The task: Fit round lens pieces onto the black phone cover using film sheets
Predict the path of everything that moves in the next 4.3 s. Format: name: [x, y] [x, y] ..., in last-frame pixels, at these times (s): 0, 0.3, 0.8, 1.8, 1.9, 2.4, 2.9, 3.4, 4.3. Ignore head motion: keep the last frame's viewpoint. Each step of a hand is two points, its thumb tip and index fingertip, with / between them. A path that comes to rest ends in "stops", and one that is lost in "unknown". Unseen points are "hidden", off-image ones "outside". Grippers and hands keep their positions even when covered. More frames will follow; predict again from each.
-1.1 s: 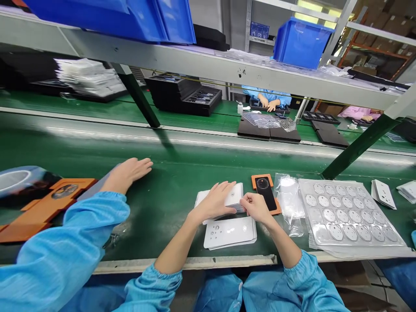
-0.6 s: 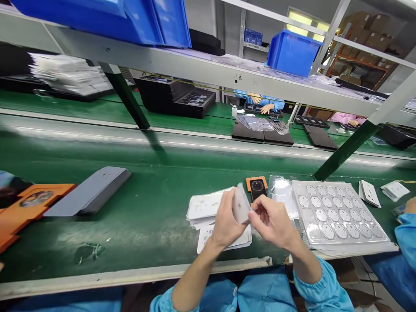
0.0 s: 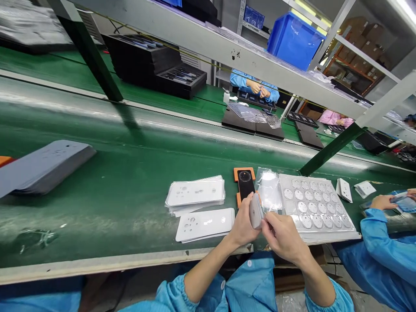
bunch of white phone back covers: [255, 211] [254, 209] [252, 204] [252, 202] [249, 202] [251, 209] [249, 207] [248, 208] [244, 204]
bunch of clear plastic sleeves: [257, 209] [256, 207] [255, 202] [253, 199] [253, 198] [259, 195] [254, 198] [259, 195] [259, 198]
right hand: [264, 221]/[267, 232] [266, 216]/[270, 228] [263, 211]/[264, 220] [263, 209]/[264, 214] [265, 209]/[265, 216] [264, 205]/[268, 218] [265, 206]/[268, 217] [267, 202]/[270, 214] [273, 229]/[264, 217]

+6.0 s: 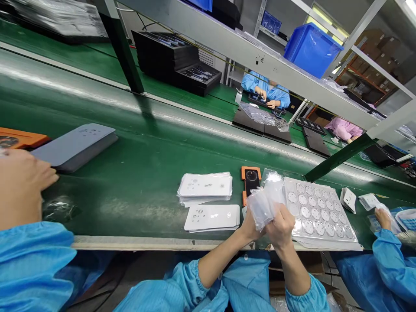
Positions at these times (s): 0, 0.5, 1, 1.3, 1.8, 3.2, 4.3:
bunch of white phone back covers: [255, 211] [256, 208] [256, 205] [252, 206] [251, 205] [254, 207] [213, 218]
bunch of clear plastic sleeves: [265, 205] [271, 199] [312, 184] [277, 192] [273, 197] [297, 189] [275, 194]
right hand: [273, 212]/[265, 199] [280, 202]/[278, 194] [318, 172]/[318, 168] [280, 186]/[282, 185] [275, 189]/[279, 189] [311, 174]/[310, 178] [282, 179]/[282, 177]

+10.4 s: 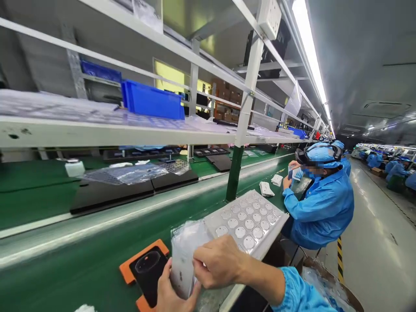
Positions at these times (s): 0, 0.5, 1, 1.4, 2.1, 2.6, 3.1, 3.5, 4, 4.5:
bunch of white phone back covers: [182, 274] [182, 260] [172, 282] [179, 283] [180, 284] [160, 296] outside outside outside [167, 299]
bunch of clear plastic sleeves: [185, 264] [183, 253] [175, 277] [180, 263] [192, 246] [225, 243] [196, 252] [200, 256] [196, 249] [193, 249]
small bunch of clear plastic sleeves: hidden hidden hidden hidden hidden hidden [134, 302] [121, 309] [135, 298] [168, 291]
right hand: [194, 269]/[201, 269] [187, 272]/[198, 264] [182, 273]/[189, 276] [187, 251]/[183, 260] [195, 238]/[201, 247] [224, 198]/[231, 204] [191, 232]/[198, 230] [198, 223]/[209, 224] [189, 226]/[193, 225] [191, 265]/[175, 292]

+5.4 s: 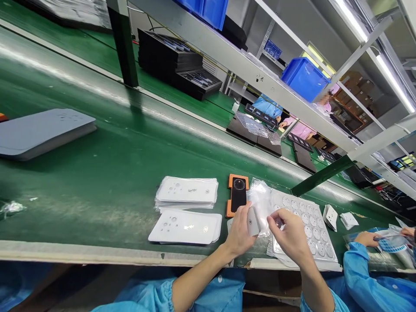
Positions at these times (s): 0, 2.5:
bunch of white phone back covers: [252, 221] [244, 225]
small bunch of clear plastic sleeves: [254, 218] [291, 201]
left hand: [258, 228]/[251, 202] [255, 230]/[246, 213]
right hand: [265, 219]/[269, 226] [313, 203]/[309, 202]

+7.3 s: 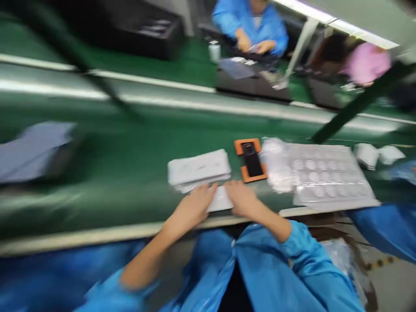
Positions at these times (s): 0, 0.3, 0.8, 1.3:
bunch of white phone back covers: [220, 198] [214, 203] [213, 205] [209, 204]
right hand: [232, 210]/[225, 192] [235, 207]/[223, 193] [231, 207]/[219, 195] [226, 178]/[228, 175]

